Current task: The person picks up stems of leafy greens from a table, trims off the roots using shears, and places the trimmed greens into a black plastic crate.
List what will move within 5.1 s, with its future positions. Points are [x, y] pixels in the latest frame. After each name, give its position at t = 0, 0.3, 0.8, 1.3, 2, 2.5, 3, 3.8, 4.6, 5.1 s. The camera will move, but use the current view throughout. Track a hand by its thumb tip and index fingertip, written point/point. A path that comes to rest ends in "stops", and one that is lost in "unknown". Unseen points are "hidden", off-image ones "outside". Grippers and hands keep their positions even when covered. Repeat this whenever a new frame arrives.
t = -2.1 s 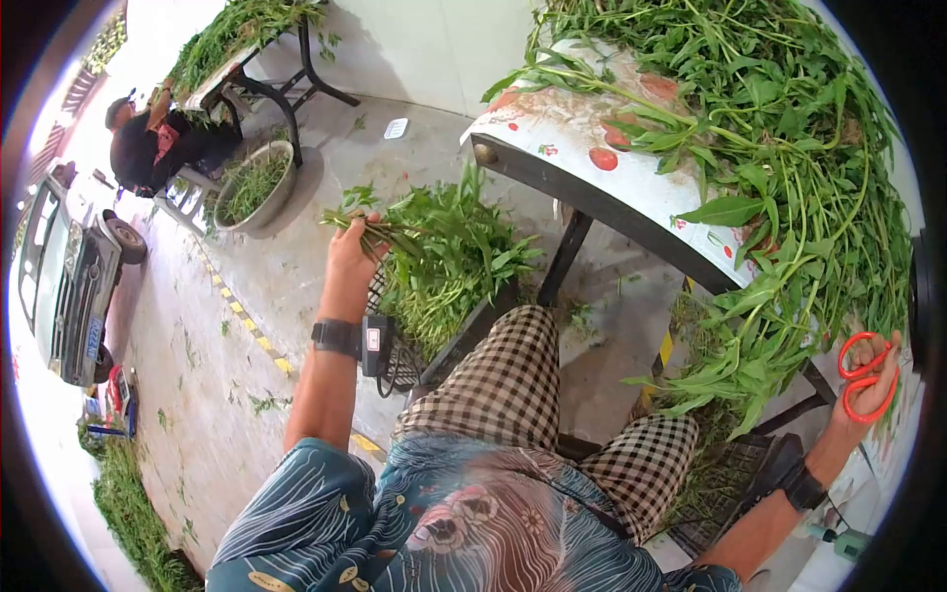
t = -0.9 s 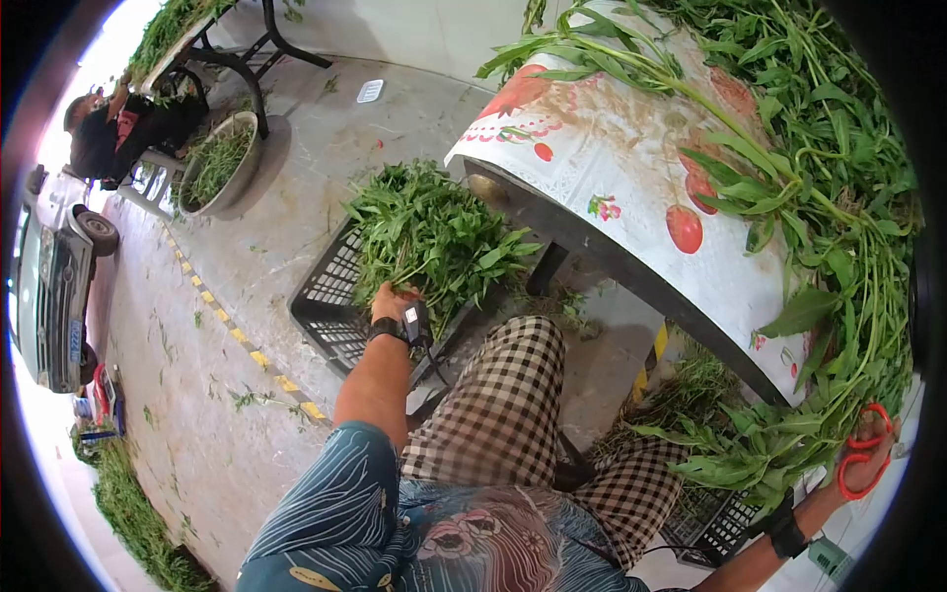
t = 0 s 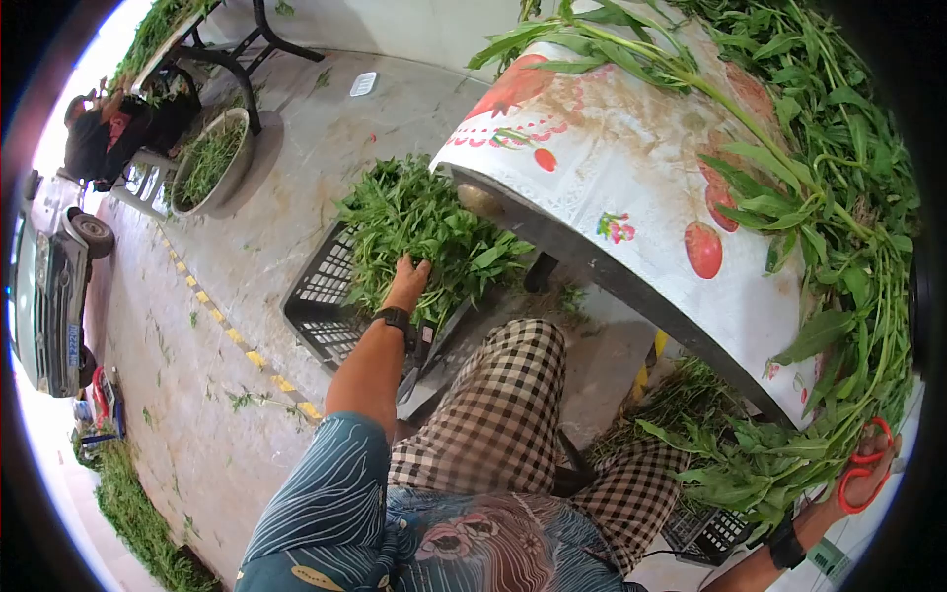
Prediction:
long leafy stem: hidden hidden hidden hidden hidden hidden hidden hidden [914, 352] [902, 330]
left hand: [429, 261]/[410, 253] [426, 263]/[408, 252] [416, 270]/[416, 263] [631, 440]/[613, 427] [850, 439]/[877, 411] [851, 440]/[875, 410] [863, 426]/[876, 405] [866, 417]/[877, 396] [900, 384]/[900, 349] [904, 275]/[899, 277]

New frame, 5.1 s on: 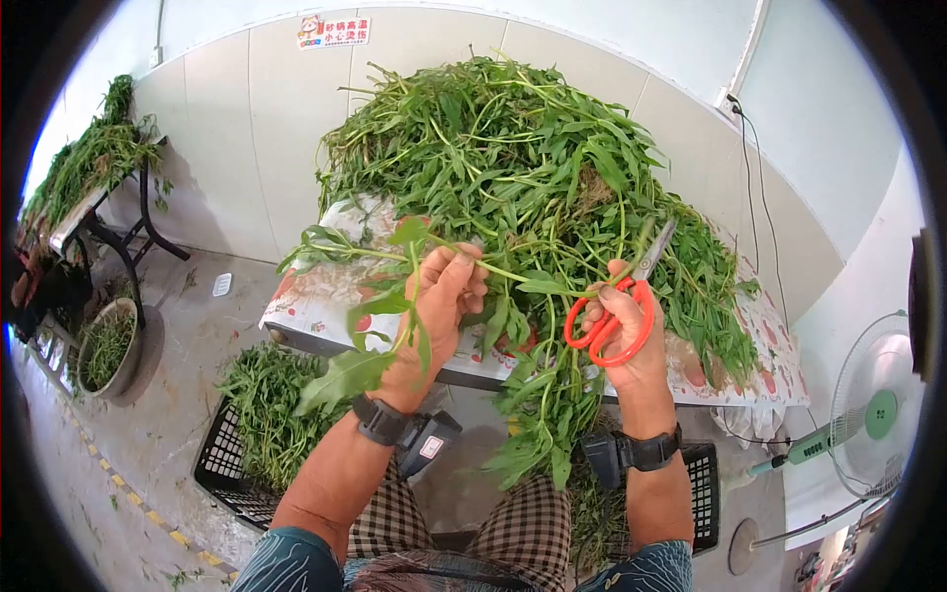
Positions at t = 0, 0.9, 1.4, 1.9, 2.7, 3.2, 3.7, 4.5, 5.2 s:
red-handled shears: [629, 292] [676, 307] [684, 320] [687, 337] [690, 344] [694, 345] [706, 354] [618, 452] [617, 459]
long leafy stem: [503, 274] [533, 297] [538, 312] [533, 317] [546, 315] [551, 328] [534, 300] [555, 356] [551, 366]
left hand: [463, 254]/[474, 256] [468, 259]/[473, 256] [472, 262]/[481, 256] [484, 268]/[489, 262] [504, 281]/[511, 283] [514, 296]/[519, 298] [499, 280]/[505, 283] [533, 331]/[534, 334] [539, 345]/[539, 348]
right hand: [610, 289]/[614, 267] [665, 302]/[665, 280] [670, 312]/[673, 293] [677, 331]/[677, 312] [686, 332]/[684, 317] [685, 336]/[686, 320] [733, 344]/[696, 319] [609, 449]/[599, 419] [611, 472]/[596, 442]

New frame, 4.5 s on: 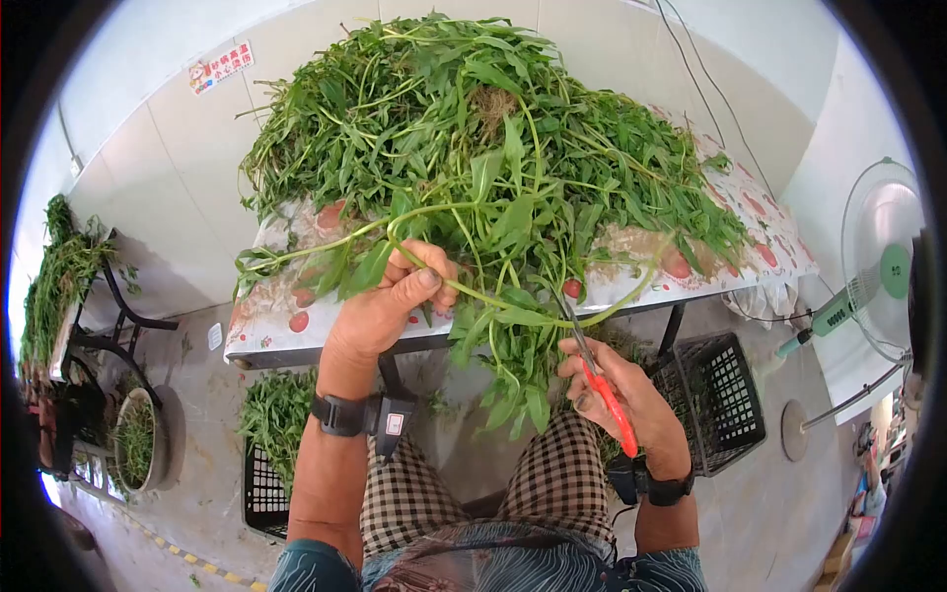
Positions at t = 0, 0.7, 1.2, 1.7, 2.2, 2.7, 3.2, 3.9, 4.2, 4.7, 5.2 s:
red-handled shears: [596, 377] [593, 387] [643, 374] [645, 277] [472, 179] [648, 25] [614, 40] [422, 241] [570, 187] [465, 160] [557, 117]
long leafy stem: [473, 293] [473, 305] [434, 273] [343, 253] [334, 264] [345, 264] [332, 256] [336, 269] [283, 273] [298, 265] [297, 261]
branching leafy stem: hidden hidden hidden [474, 266] [476, 244] [508, 202] [480, 188] [417, 287] [337, 267] [279, 269] [274, 270]
left hand: [435, 275]/[444, 277] [448, 287]/[456, 290] [410, 245]/[432, 255] [316, 229]/[326, 225] [342, 227]/[356, 222] [356, 225]/[371, 225] [354, 226]/[385, 255] [330, 242]/[390, 223] [231, 245]/[268, 239] [299, 234]/[312, 229] [299, 237]/[319, 236]
right hand: [580, 378]/[568, 346] [581, 406]/[569, 372] [617, 385]/[619, 356] [610, 288]/[618, 253] [484, 181]/[473, 165] [603, 25]/[623, 0] [559, 33]/[581, 12] [403, 285]/[367, 233] [532, 212]/[527, 166] [466, 176]/[462, 145] [541, 141]/[537, 115]

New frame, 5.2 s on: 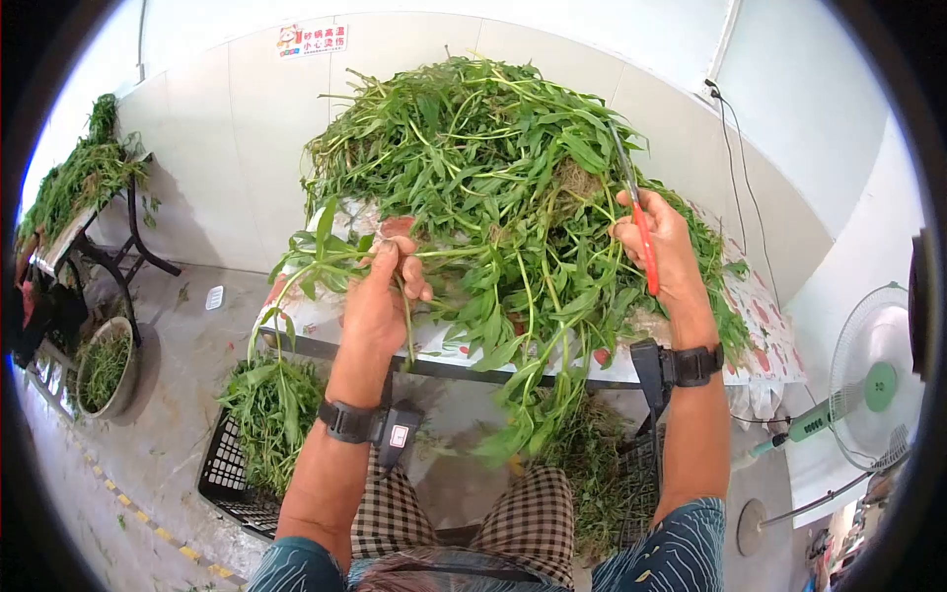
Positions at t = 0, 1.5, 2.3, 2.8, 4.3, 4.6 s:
red-handled shears: [636, 212] [601, 207] [554, 201] [598, 208] [823, 293] [847, 347]
leafy plant with root clump: [545, 229] [545, 229] [545, 229] [530, 243] [720, 293] [748, 325]
left hand: [386, 242]/[407, 248] [387, 244]/[405, 236] [412, 251]/[425, 253] [415, 252]/[433, 245] [418, 255]/[435, 254] [418, 254]/[436, 254]
right hand: [619, 229]/[619, 203] [573, 203]/[577, 186] [543, 202]/[563, 190] [582, 223]/[586, 185] [815, 277]/[825, 269] [843, 329]/[854, 327]

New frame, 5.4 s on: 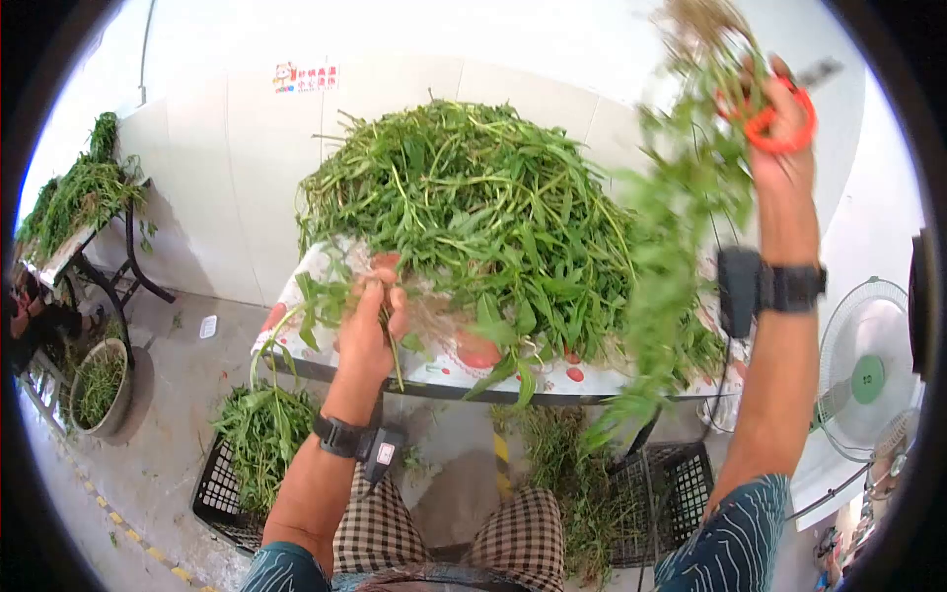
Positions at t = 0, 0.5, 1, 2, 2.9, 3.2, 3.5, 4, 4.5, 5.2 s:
red-handled shears: [786, 107] [644, 163] [672, 300] [588, 242] [541, 326] [615, 313] [620, 385] [601, 437] [582, 376] [587, 343]
long leafy stem: [355, 293] [340, 300] [348, 304] [391, 301] [395, 299] [386, 296] [384, 299] [381, 309] [372, 287] [365, 293]
branching leafy stem: [326, 296] [311, 309] [325, 302] [366, 301] [367, 296] [360, 294] [358, 300] [357, 307] [345, 288] [335, 293]
leafy plant with root clump: [692, 163] [485, 147] [527, 325] [527, 325] [527, 325] [527, 325] [527, 325] [527, 325] [534, 304] [527, 293]
left hand: [376, 280]/[389, 276] [349, 282]/[364, 279] [361, 276]/[377, 275] [431, 287]/[449, 289] [438, 292]/[439, 285] [427, 284]/[433, 282] [415, 282]/[428, 282] [404, 296]/[419, 292] [386, 261]/[397, 257] [373, 275]/[381, 274]
right hand: [759, 79]/[767, 61] [621, 146]/[647, 143] [652, 296]/[663, 282] [565, 252]/[573, 221] [538, 337]/[535, 310] [597, 309]/[598, 284] [634, 385]/[600, 353] [624, 445]/[574, 415] [596, 357]/[549, 363] [602, 317]/[566, 333]

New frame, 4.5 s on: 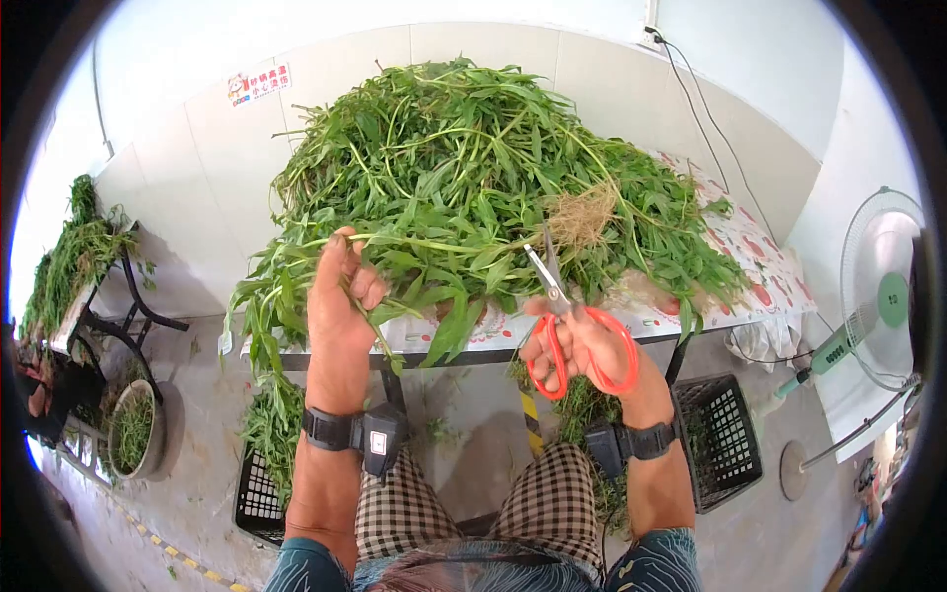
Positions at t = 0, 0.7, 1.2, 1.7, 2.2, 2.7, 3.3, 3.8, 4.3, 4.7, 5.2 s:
red-handled shears: [568, 321] [571, 283] [569, 282] [567, 290] [575, 290] [582, 321] [598, 376] [440, 402] [445, 381] [447, 373] [510, 354]
long leafy stem: [326, 266] [329, 274] [328, 275] [327, 275] [288, 306] [264, 336] [268, 337] [244, 344] [241, 337] [261, 321] [265, 306]
branching leafy stem: [299, 274] [299, 281] [299, 282] [297, 283] [266, 314] [240, 343] [245, 344] [220, 359] [218, 353] [238, 334] [239, 317]
leafy plant with root clump: [496, 249] [493, 239] [489, 239] [490, 245] [467, 263] [456, 293] [460, 290] [441, 291] [444, 285] [465, 277] [479, 283]
left hand: [333, 237]/[346, 231] [333, 255]/[343, 251] [334, 257]/[342, 253] [335, 259]/[342, 254] [309, 291]/[311, 270] [277, 315]/[290, 305] [289, 316]/[298, 304] [289, 337]/[294, 323] [279, 321]/[298, 305] [305, 309]/[320, 293] [271, 280]/[295, 265]
right hand: [578, 298]/[532, 311] [581, 250]/[547, 275] [591, 251]/[543, 272] [584, 258]/[541, 282] [596, 261]/[555, 283] [607, 294]/[562, 311] [627, 363]/[572, 371] [448, 399]/[421, 395] [453, 359]/[419, 372] [453, 350]/[417, 365] [480, 369]/[478, 342]

